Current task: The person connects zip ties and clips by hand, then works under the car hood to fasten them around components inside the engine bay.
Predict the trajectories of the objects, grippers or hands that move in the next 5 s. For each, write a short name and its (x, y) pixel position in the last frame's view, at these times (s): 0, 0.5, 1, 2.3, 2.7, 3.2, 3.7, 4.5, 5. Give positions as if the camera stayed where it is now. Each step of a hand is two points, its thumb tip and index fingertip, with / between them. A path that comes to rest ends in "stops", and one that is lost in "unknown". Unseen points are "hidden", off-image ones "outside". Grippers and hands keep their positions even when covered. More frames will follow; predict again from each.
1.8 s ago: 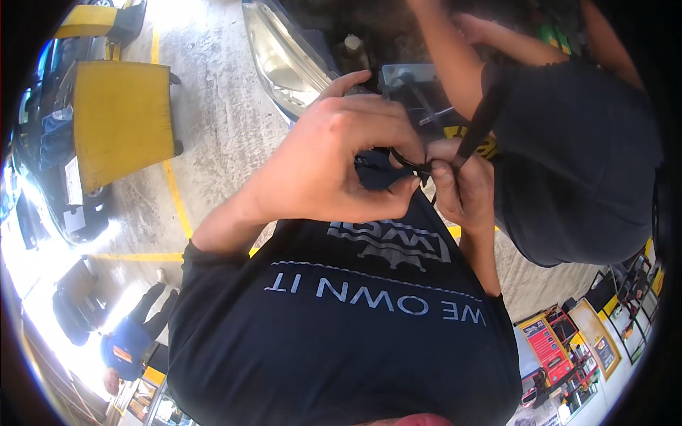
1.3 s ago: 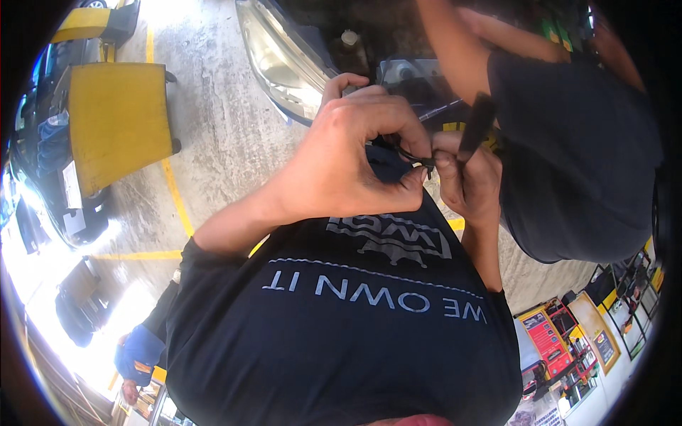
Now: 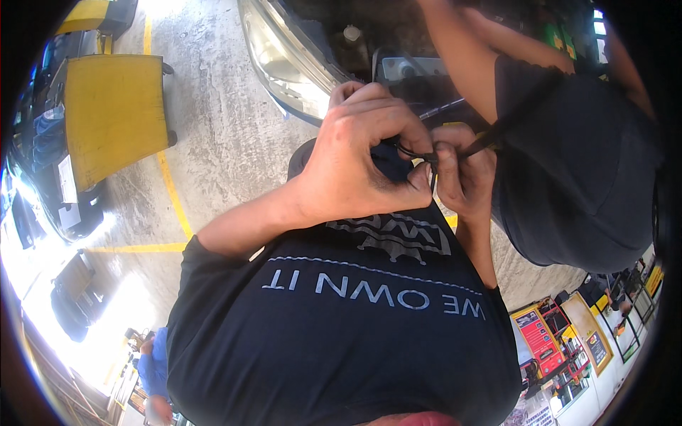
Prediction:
linked black zip ties: (434, 158) (430, 154) (419, 146) (389, 146) (388, 177) (372, 212) (321, 191) (309, 158) (285, 181)
left hand: (416, 170)/(412, 155) (410, 164)/(413, 148) (402, 143)/(402, 131) (365, 143)/(366, 126) (371, 188)/(364, 178) (360, 217)/(350, 216) (303, 187)/(322, 168) (292, 165)/(299, 147) (271, 170)/(284, 177)
right hand: (430, 142)/(432, 136) (428, 138)/(427, 134) (422, 135)/(411, 141) (386, 148)/(394, 142) (386, 181)/(394, 176) (375, 221)/(375, 215) (321, 205)/(325, 206) (316, 150)/(311, 176) (282, 189)/(292, 203)

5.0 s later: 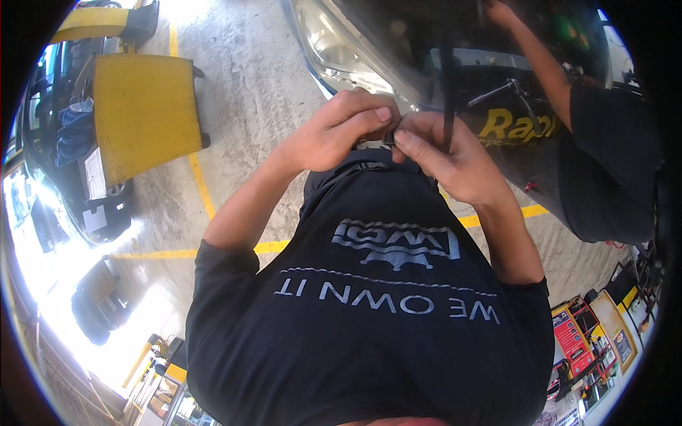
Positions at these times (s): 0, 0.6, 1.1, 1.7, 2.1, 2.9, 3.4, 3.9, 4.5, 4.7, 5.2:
linked black zip ties: (396, 133) (395, 139) (390, 140) (390, 126) (398, 118) (396, 161) (379, 151) (387, 150) stops
left hand: (387, 118)/(388, 133) (386, 145)/(377, 147) (383, 143)/(380, 143) (381, 124)/(381, 144) (388, 121)/(389, 136) (386, 166)/(383, 157) (365, 155)/(367, 148) (373, 154)/(374, 147) (377, 159)/(375, 157) (377, 160)/(375, 157) (379, 160)/(379, 151)
right hand: (397, 139)/(400, 158) (397, 143)/(397, 152) (393, 146)/(392, 152) (396, 130)/(390, 147) (399, 124)/(404, 144) (398, 168)/(403, 155) (378, 161)/(381, 152) (384, 163)/(391, 148) (384, 166)/(395, 157) (385, 167)/(395, 156) (381, 175)/(394, 159)

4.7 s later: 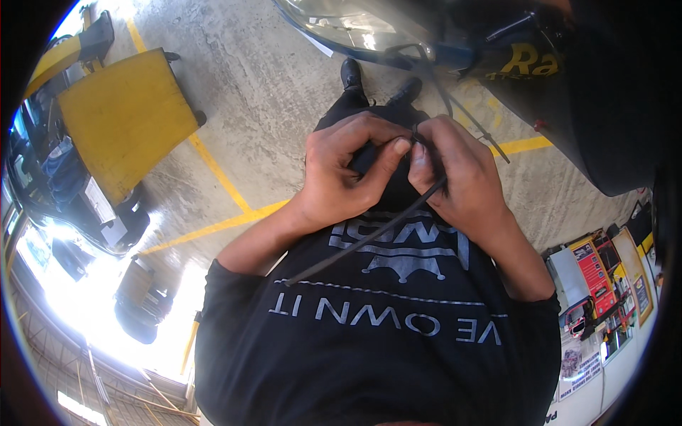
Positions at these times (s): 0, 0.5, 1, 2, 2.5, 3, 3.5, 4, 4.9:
linked black zip ties: (416, 134) (416, 133) (419, 151) (424, 127) (431, 151) (446, 108) (539, 111) (543, 167) (478, 228)
single black zip tie: hidden hidden hidden hidden hidden (357, 133) (384, 75) (384, 69) (443, 207)
left hand: (401, 144)/(399, 141) (403, 142)/(403, 133) (402, 149)/(401, 136) (415, 142)/(399, 138) (411, 162)/(404, 158) (317, 118)/(318, 107) (365, 20)/(387, 45) (354, 50)/(371, 54) (455, 191)/(472, 157)
right hand: (412, 151)/(423, 137) (407, 157)/(421, 137) (414, 175)/(421, 151) (427, 145)/(439, 131) (435, 129)/(447, 120) (441, 121)/(432, 131) (544, 113)/(510, 122) (588, 133)/(561, 119) (499, 184)/(470, 176)

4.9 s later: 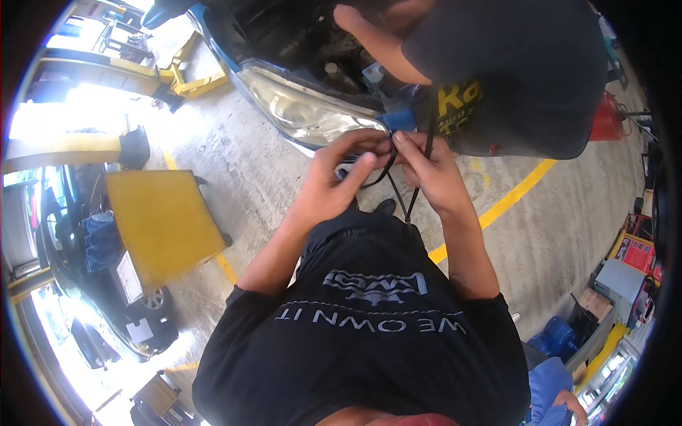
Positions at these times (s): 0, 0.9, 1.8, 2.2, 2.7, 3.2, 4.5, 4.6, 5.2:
linked black zip ties: (417, 186) (458, 225) (448, 237) (476, 246) (455, 262) (443, 259) (412, 195) (417, 195) (411, 214)
single black zip tie: (375, 179) (315, 163) (324, 169) (310, 184) (400, 271) (412, 253) (373, 233) (379, 235) (355, 206)
left hand: (372, 158)/(372, 133) (304, 109)/(326, 99) (310, 112)/(328, 115) (298, 126)/(310, 137) (404, 273)/(428, 262) (424, 265)/(436, 253) (397, 217)/(398, 204) (399, 219)/(402, 204) (386, 206)/(400, 189)
right hand: (396, 135)/(382, 149) (462, 174)/(450, 170) (439, 165)/(426, 163) (560, 184)/(549, 158) (577, 230)/(580, 222) (478, 242)/(484, 232) (420, 198)/(415, 205) (424, 197)/(415, 204) (416, 226)/(412, 226)

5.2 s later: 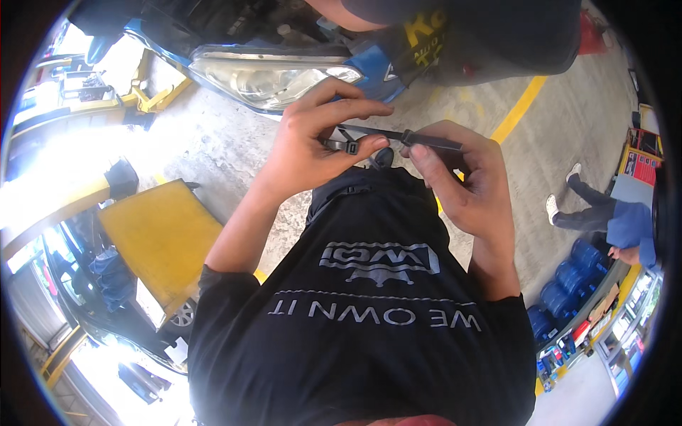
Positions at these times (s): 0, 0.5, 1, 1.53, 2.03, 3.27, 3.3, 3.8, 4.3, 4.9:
linked black zip ties: (407, 137) (387, 141) (384, 135) (383, 131) (386, 139) (382, 146) (384, 146) (398, 185) (400, 198) (395, 205)
single black zip tie: (337, 146) (265, 156) (336, 190) (339, 159) (361, 171) (361, 197) (362, 198) (359, 189) (360, 201) (352, 208)
left hand: (374, 137)/(385, 112) (299, 123)/(299, 116) (378, 178)/(363, 133) (362, 131)/(365, 128) (377, 139)/(376, 139) (380, 159)/(378, 146) (383, 161)/(382, 144) (380, 178)/(375, 176) (385, 190)/(376, 190) (380, 202)/(362, 208)
right hand: (417, 149)/(412, 151) (400, 153)/(400, 151) (395, 145)/(394, 140) (393, 139)/(387, 142) (395, 147)/(387, 151) (385, 162)/(392, 159) (385, 163)/(393, 160) (397, 192)/(395, 189) (398, 202)/(398, 203) (393, 206)/(393, 210)

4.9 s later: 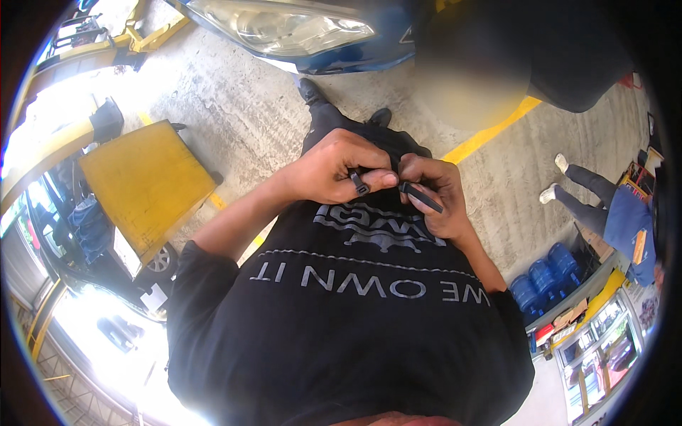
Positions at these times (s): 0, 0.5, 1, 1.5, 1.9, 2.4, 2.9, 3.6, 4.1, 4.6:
linked black zip ties: (404, 186) (407, 179) (398, 165) (399, 181) (404, 186) (430, 124) (441, 107) (434, 97) (436, 102) (430, 103)
single black zip tie: (357, 181) (349, 190) (353, 210) (357, 181) (355, 185) (371, 172) (379, 134) (390, 131) (373, 122) (383, 149)
left hand: (389, 180)/(367, 182) (399, 202)/(377, 162) (379, 179)/(371, 176) (391, 177)/(378, 168) (388, 177)/(368, 174) (420, 174)/(420, 118) (427, 94)/(424, 103) (425, 97)/(414, 97) (429, 95)/(418, 99) (419, 110)/(415, 107)
right hand: (402, 187)/(401, 190) (401, 173)/(407, 167) (396, 175)/(409, 166) (399, 190)/(406, 185) (405, 189)/(408, 189) (417, 138)/(428, 131) (437, 119)/(440, 122) (435, 107)/(434, 105) (441, 112)/(429, 114) (425, 112)/(425, 116)

